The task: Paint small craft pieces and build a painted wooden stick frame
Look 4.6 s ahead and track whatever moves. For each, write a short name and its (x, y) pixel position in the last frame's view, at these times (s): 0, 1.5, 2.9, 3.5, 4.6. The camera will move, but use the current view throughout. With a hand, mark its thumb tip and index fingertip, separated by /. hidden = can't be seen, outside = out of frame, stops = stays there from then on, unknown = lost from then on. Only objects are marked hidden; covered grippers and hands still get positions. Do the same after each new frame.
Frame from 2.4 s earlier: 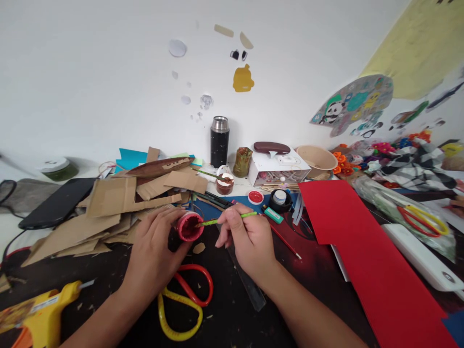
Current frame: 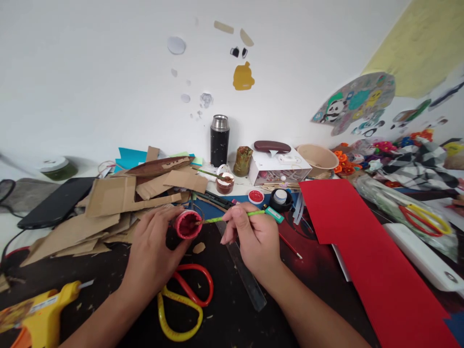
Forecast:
right hand: (236, 205)/(221, 227) (225, 215)/(213, 235) (222, 216)/(210, 236) (230, 207)/(214, 227) (225, 215)/(213, 235)

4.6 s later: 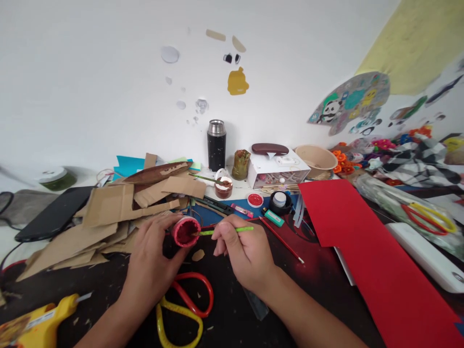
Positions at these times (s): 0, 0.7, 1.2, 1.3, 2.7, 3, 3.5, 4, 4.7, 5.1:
green-handled paintbrush: (222, 231) (221, 233) (226, 230) (225, 231) (223, 229) (228, 222) (224, 218) (224, 219) (225, 215) (225, 215)
right hand: (222, 222)/(210, 242) (218, 225)/(209, 243) (223, 223)/(213, 241) (222, 222)/(214, 243) (212, 226)/(205, 235) (223, 213)/(217, 226) (232, 202)/(224, 216) (237, 202)/(227, 216) (241, 194)/(232, 210) (243, 193)/(235, 208)

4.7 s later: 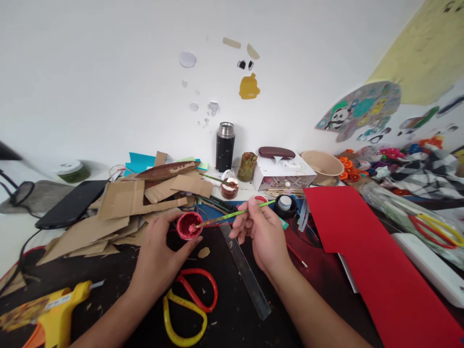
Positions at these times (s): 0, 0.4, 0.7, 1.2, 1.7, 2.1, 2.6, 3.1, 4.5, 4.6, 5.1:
small red paint jar: (189, 226) (189, 226) (191, 227) (193, 227) (195, 229) (195, 229) (203, 218) (209, 209) stops
green-handled paintbrush: (233, 215) (233, 214) (235, 213) (233, 213) (234, 212) (234, 212) (240, 207) (244, 206) (236, 214) stops
small oval cardboard piece: (204, 252) (204, 252) (204, 252) (204, 252) (204, 252) (204, 252) (204, 252) (204, 252) (192, 238) stops
left hand: (197, 231)/(185, 214) (197, 232)/(185, 214) (198, 233)/(186, 215) (200, 233)/(191, 215) (201, 236)/(193, 215) (199, 239)/(187, 204) unknown
right hand: (250, 196)/(240, 210) (252, 194)/(242, 209) (253, 194)/(244, 208) (253, 194)/(244, 207) (254, 193)/(244, 207) (255, 192)/(245, 207) (265, 188)/(253, 201) (266, 187)/(253, 200) (250, 193)/(245, 207) stops

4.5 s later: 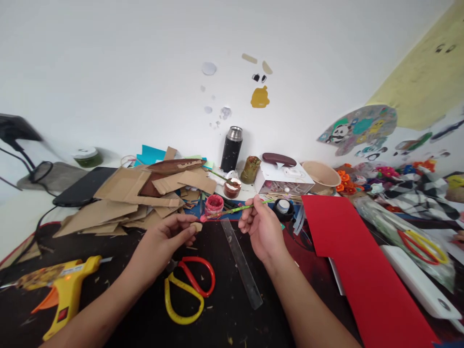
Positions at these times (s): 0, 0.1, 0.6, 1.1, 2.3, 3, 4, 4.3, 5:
right hand: (254, 191)/(247, 204) (253, 190)/(247, 204) (252, 189)/(246, 205) (253, 192)/(246, 206) (248, 197)/(239, 209) (249, 197)/(240, 209) stops

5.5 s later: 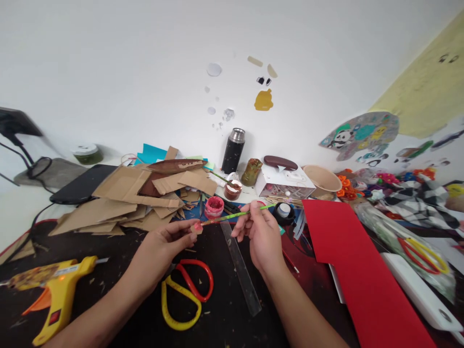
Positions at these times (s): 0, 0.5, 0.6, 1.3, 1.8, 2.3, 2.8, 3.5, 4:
small oval cardboard piece: (196, 228) (197, 229) (196, 229) (194, 227) (194, 227) (201, 240) (203, 245) stops
left hand: (204, 234)/(202, 222) (204, 234)/(202, 225) (204, 234)/(202, 224) (203, 232)/(201, 222) (200, 231)/(199, 223) (202, 244)/(200, 241) (204, 246)/(196, 248) (201, 247)/(206, 241) (200, 249)/(204, 240)

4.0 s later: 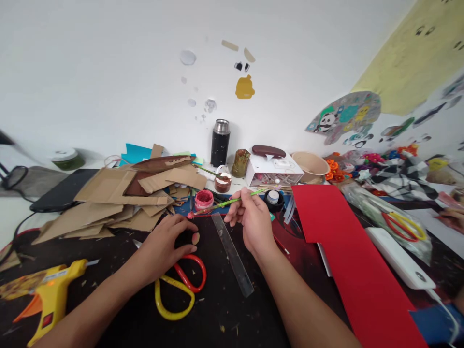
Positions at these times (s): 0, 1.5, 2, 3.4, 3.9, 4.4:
green-handled paintbrush: (228, 203) (219, 208) (219, 208) (222, 206) (225, 203) (227, 202)
small oval cardboard piece: (195, 238) (185, 222) stops
left hand: (193, 242)/(196, 233) (188, 226)/(185, 218) stops
right hand: (243, 184)/(234, 198) (236, 187)/(228, 202) (235, 189)/(227, 203) (240, 185)/(231, 199) stops

